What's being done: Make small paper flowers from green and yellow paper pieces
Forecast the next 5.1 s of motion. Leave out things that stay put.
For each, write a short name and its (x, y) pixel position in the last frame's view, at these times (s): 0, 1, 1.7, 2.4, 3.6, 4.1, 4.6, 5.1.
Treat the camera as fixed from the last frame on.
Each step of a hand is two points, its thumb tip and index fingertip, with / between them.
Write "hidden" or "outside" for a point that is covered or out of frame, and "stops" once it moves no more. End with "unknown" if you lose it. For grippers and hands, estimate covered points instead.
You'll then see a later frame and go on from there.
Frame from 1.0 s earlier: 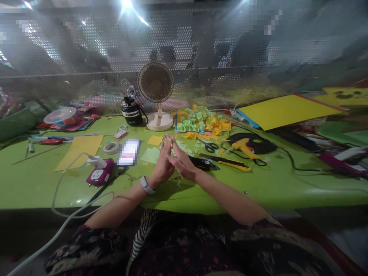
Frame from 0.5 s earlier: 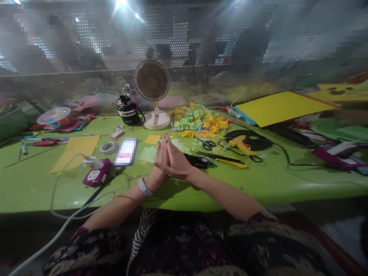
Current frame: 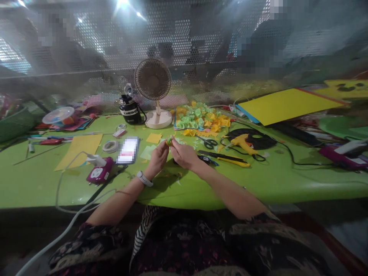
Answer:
small green and yellow paper flower: (170, 142) (171, 143) (171, 141) (171, 140) (170, 143) (169, 143) (172, 143) (184, 136)
left hand: (171, 146)/(173, 139) (172, 146)/(171, 141) (167, 144)/(167, 141) (170, 144)/(168, 138) (170, 150)/(169, 139) (169, 149)/(168, 137) (168, 142)/(167, 145) (158, 135)/(158, 136)
right hand: (171, 146)/(171, 137) (176, 144)/(171, 143) (175, 143)/(173, 137) (172, 143)/(174, 139) (172, 149)/(169, 140) (173, 148)/(170, 139) (176, 142)/(177, 140) (182, 137)/(183, 137)

